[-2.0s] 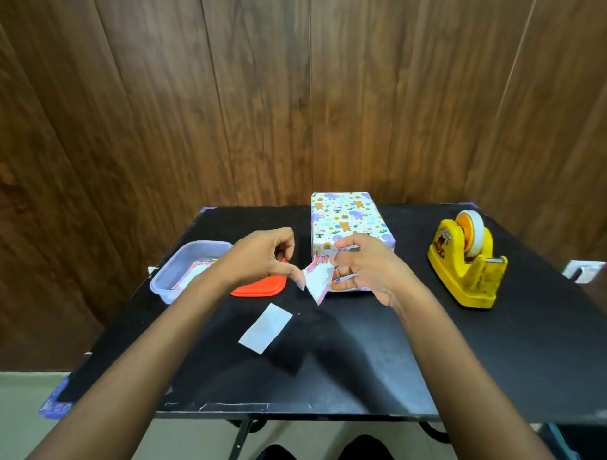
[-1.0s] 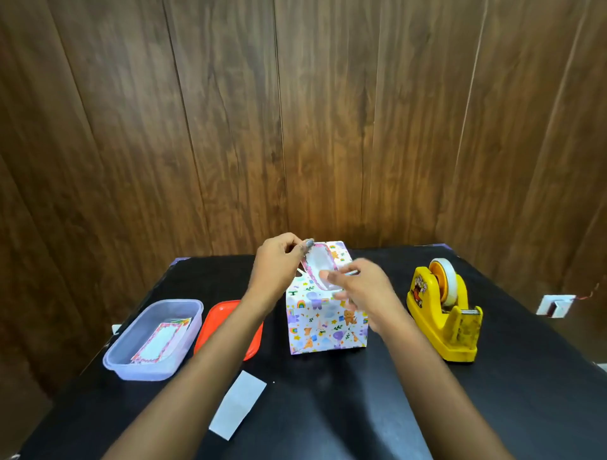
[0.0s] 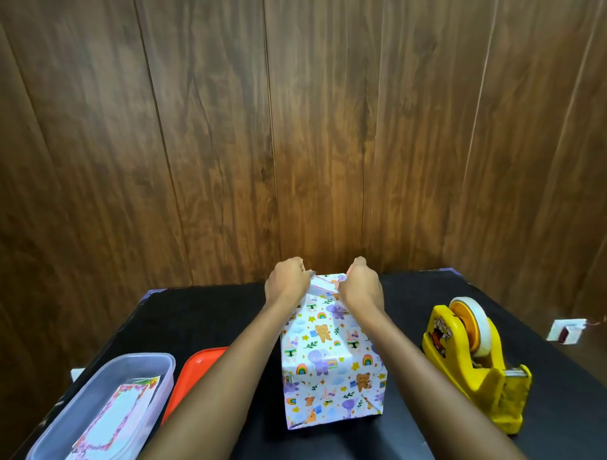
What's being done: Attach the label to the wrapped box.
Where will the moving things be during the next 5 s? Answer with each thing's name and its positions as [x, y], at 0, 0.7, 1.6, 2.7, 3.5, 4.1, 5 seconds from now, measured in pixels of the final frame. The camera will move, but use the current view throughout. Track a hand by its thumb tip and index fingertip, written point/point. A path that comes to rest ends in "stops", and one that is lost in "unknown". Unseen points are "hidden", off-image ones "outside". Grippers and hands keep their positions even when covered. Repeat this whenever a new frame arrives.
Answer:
red plastic lid: [196, 377] [196, 377] [196, 377] [196, 377] [206, 401] [196, 377] [209, 310]
translucent plastic container: [106, 410] [106, 410] [106, 410] [106, 410] [134, 403] [120, 400] [158, 374]
left hand: [309, 266]/[302, 278] [316, 289]/[325, 276] [313, 294]/[316, 278] [268, 281]/[269, 298] [108, 427]/[118, 405] [93, 425]/[62, 411] [121, 390]/[108, 375]
right hand: [343, 279]/[351, 269] [337, 284]/[333, 271] [319, 300]/[320, 284] [345, 291]/[343, 307] [218, 422]/[227, 403] [214, 382]/[224, 373] [213, 328]/[218, 315]

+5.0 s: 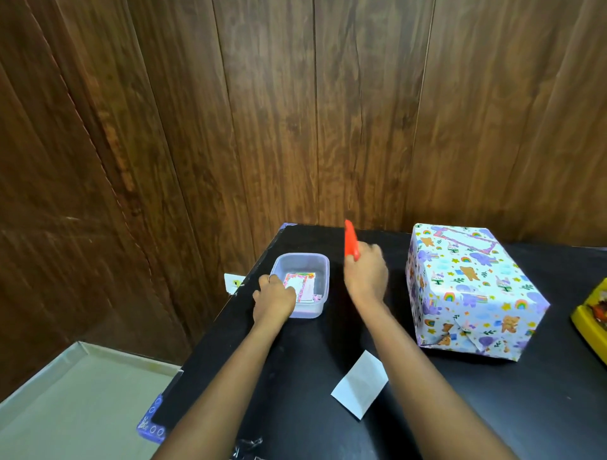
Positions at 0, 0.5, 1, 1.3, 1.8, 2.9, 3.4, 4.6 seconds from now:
red plastic lid: [351, 240] [299, 263] [310, 272] [310, 276] [320, 264] [321, 272] [301, 232] [301, 224]
translucent plastic container: [301, 284] [297, 291] [304, 302] [314, 307] hidden hidden [296, 255] [300, 240]
left hand: [286, 285]/[273, 273] [274, 286]/[285, 284] [284, 284]/[288, 288] [282, 285]/[287, 289] [304, 258]/[292, 254] [304, 258]/[299, 244] [286, 246]/[279, 237] [407, 240]/[419, 231]
right hand: [357, 253]/[359, 245] [301, 295]/[303, 270] [302, 273]/[305, 277] [335, 272]/[334, 288] [354, 232]/[329, 252] [311, 208]/[323, 223] [306, 248]/[304, 239] [474, 246]/[456, 245]

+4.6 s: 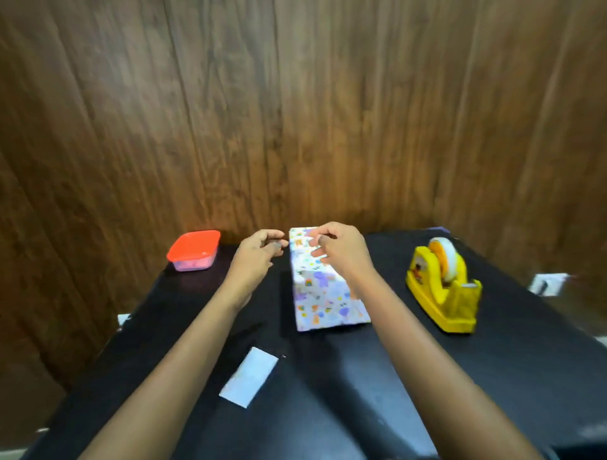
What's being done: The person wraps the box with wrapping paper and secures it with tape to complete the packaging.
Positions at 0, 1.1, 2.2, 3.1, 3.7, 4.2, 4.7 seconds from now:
gift-wrapped box: [325, 283] [325, 283] [337, 272] [321, 235] stops
yellow tape dispenser: [443, 286] [520, 302] [529, 310] stops
white backing paper: [249, 377] [249, 377] [249, 377] [249, 377] [255, 380] [265, 337] [301, 283]
left hand: [275, 244]/[284, 234] [442, 292]/[451, 287] [329, 297]/[302, 282] [302, 249]/[291, 241] [253, 363]/[244, 349] [254, 343]/[253, 339] [293, 281]/[292, 281]
right hand: [323, 240]/[309, 241] [548, 329]/[580, 327] [359, 299]/[365, 295] [338, 247]/[350, 247] [263, 362]/[278, 345] [270, 342]/[276, 327] [317, 279]/[302, 276]

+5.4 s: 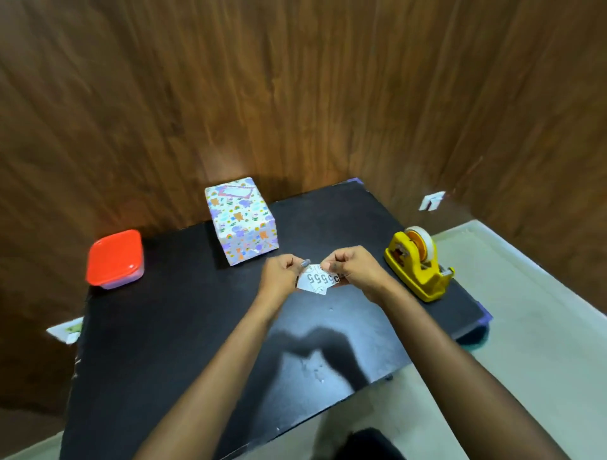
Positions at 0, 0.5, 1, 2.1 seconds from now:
white backing paper: [318, 279] [438, 264] [493, 255] [459, 323]
left hand: [306, 261]/[308, 272] [385, 248]/[395, 248] [482, 224]/[494, 221] [464, 298]/[470, 292]
right hand: [324, 266]/[321, 272] [459, 260]/[454, 257] [526, 240]/[521, 236] [479, 305]/[473, 307]

